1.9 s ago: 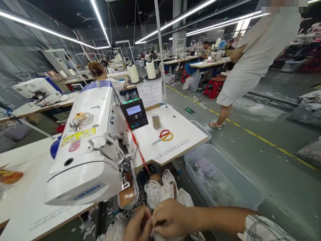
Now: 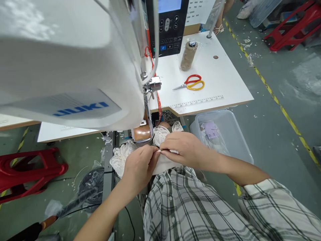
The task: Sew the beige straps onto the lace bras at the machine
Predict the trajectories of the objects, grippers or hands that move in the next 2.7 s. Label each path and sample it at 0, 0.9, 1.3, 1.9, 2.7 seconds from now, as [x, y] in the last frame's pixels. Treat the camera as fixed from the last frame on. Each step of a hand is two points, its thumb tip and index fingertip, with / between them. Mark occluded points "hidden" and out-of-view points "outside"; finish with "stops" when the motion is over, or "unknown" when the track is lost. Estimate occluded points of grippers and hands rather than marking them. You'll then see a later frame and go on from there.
white lace bra with beige straps: [166, 149] [148, 148] [150, 145] [155, 140] [158, 138]
left hand: [157, 150]/[158, 154] [128, 142]/[137, 135] [130, 140]/[139, 135] [135, 137]/[138, 130] [138, 137]/[142, 130]
right hand: [161, 148]/[162, 153] [145, 133]/[140, 131] [150, 136]/[148, 120] [147, 121]/[138, 119] [148, 120]/[138, 116]

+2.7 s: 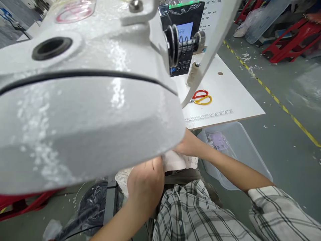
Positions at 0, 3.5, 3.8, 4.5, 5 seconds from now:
white lace bra with beige straps: [175, 161] [147, 172] [150, 173] [155, 168] [159, 183]
left hand: [153, 160]/[157, 152] [151, 183]/[155, 179] [150, 185]/[156, 181] [154, 177]/[156, 176] [147, 183]/[152, 185]

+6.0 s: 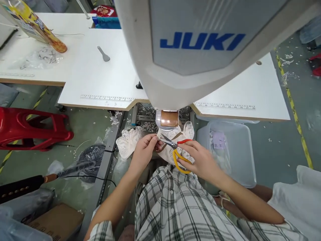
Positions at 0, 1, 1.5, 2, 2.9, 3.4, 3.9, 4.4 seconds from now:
white lace bra with beige straps: [175, 146] [173, 144] [174, 143] [175, 142] [191, 143] [206, 147] [225, 154] [194, 142]
red and yellow scissors: [178, 150] [178, 148] [177, 149] [179, 152] [203, 146] [218, 122] [234, 95] [234, 95]
right hand: [179, 156]/[176, 145] [177, 152]/[174, 142] [176, 151]/[171, 143] [178, 159]/[176, 146] [202, 145]/[197, 140] unknown

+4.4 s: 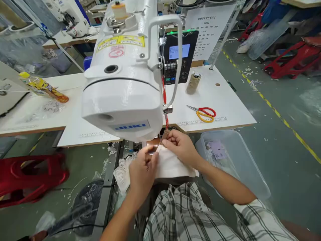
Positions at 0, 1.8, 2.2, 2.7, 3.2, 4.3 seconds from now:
white lace bra with beige straps: [170, 163] [163, 151] [161, 151] [158, 152] [159, 151] [175, 156]
left hand: [156, 153]/[156, 152] [148, 146]/[148, 143] [146, 146]/[148, 148] [141, 146]/[145, 147] [139, 146]/[144, 148] [169, 164]/[168, 166]

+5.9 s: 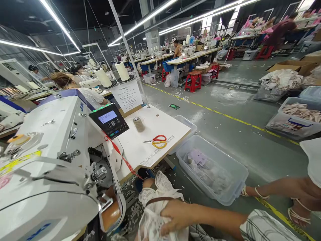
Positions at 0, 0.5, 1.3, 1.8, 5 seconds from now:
white lace bra with beige straps: [160, 211] [153, 232] [138, 231] [132, 233] outside
right hand: [157, 238]/[164, 225] outside [155, 199]/[157, 196] outside unknown

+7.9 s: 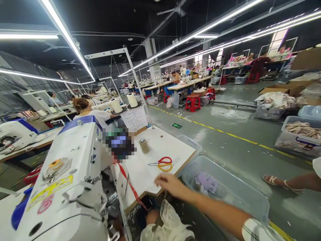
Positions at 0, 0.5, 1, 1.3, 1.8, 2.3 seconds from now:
right hand: [152, 182]/[150, 181] [119, 139]/[117, 124] [126, 220]/[131, 214] outside outside outside

